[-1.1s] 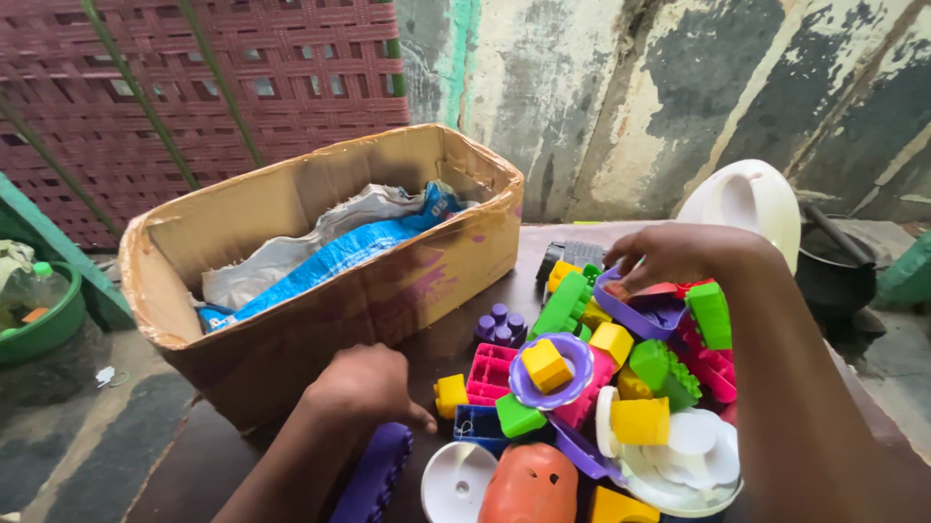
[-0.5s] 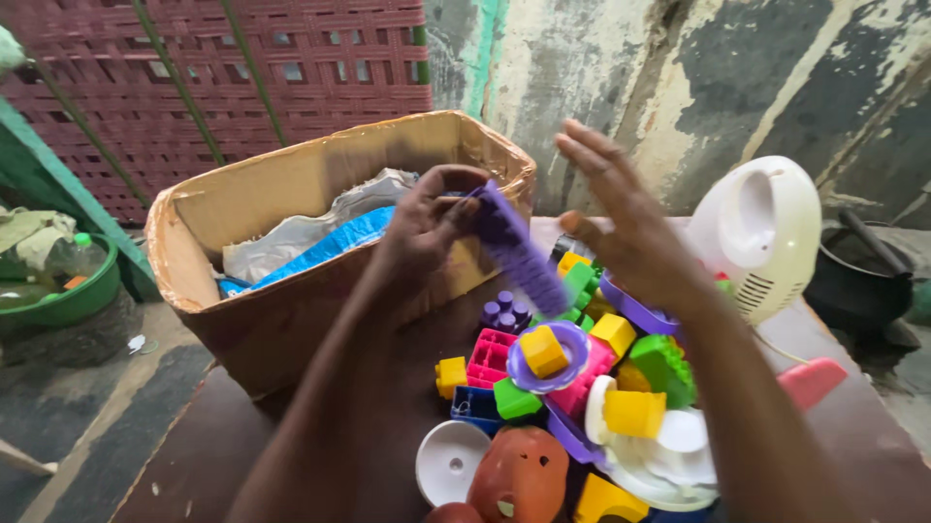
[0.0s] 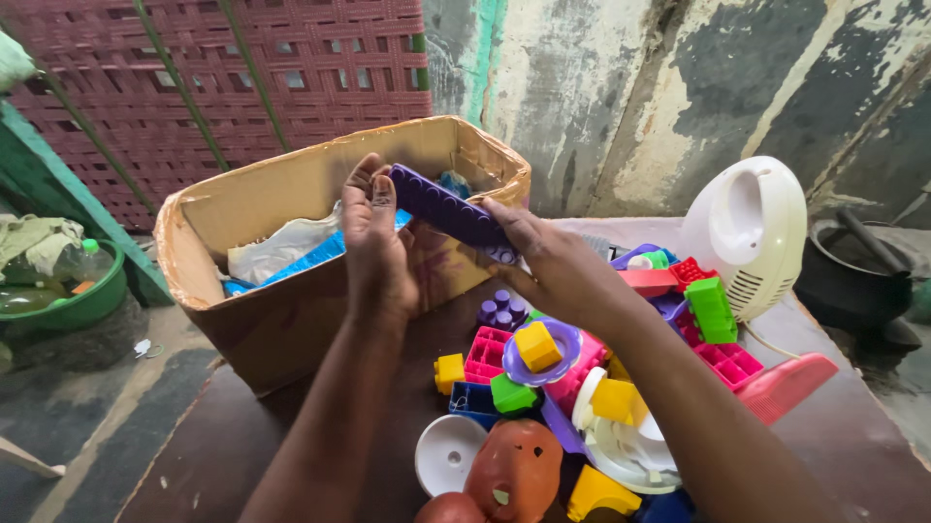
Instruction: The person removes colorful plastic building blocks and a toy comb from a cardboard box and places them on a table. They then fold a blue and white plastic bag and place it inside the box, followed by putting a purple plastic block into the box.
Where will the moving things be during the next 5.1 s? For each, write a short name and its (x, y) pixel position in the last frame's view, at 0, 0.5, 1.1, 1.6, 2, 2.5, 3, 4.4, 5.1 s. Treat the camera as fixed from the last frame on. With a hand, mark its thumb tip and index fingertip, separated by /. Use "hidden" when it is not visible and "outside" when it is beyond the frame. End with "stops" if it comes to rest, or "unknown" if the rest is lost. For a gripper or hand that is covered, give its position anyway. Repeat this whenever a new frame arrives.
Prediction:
long purple building block: (451, 212) (507, 162) (449, 211) (576, 260) (435, 166) (481, 182) (447, 241) (455, 184) (425, 229)
cardboard box: (337, 253) (337, 253) (337, 253) (337, 253) (337, 253) (337, 253) (337, 253) (345, 253) (339, 273)
left hand: (383, 180)/(380, 161) (537, 273)/(516, 207) (426, 211)/(478, 189) (568, 263)/(585, 237) (414, 199)/(452, 179) (463, 210)/(494, 182) (443, 211)/(479, 216) (449, 291)/(451, 295) (434, 273)/(433, 270)
right hand: (491, 275)/(485, 196) (525, 209)/(543, 149) (465, 265)/(477, 190) (597, 173)/(624, 113) (425, 308)/(432, 222) (448, 289)/(454, 209) (457, 296)/(469, 195) (485, 212)/(498, 198) (526, 206)/(536, 216)

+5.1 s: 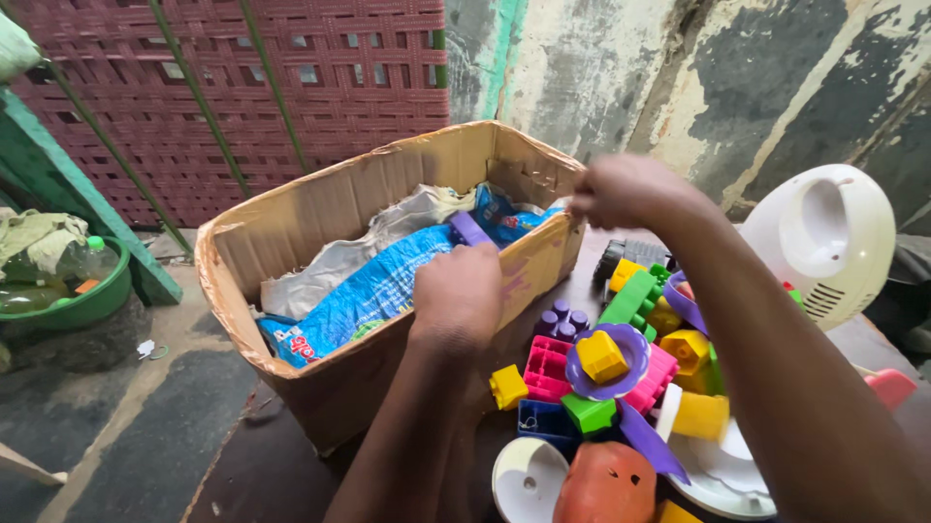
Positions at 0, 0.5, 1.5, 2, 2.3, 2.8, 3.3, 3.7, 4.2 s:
small square purple block: (561, 323) (561, 296) (561, 244) (614, 260) (522, 213) (563, 222) (510, 222) (588, 243) (528, 243)
left hand: (485, 278)/(481, 274) (557, 272)/(571, 241) (597, 275)/(556, 222) (646, 288)/(601, 214) (487, 213)/(529, 199) (571, 233)/(528, 207) (456, 195)/(510, 194) (602, 247)/(587, 225) (500, 216)/(541, 210)
right hand: (573, 209)/(582, 219) (549, 334)/(524, 322) (562, 244)/(542, 216) (598, 179)/(584, 210) (519, 260)/(507, 207) (587, 179)/(571, 195) (509, 263)/(524, 186) (601, 190)/(609, 213) (520, 269)/(523, 216)

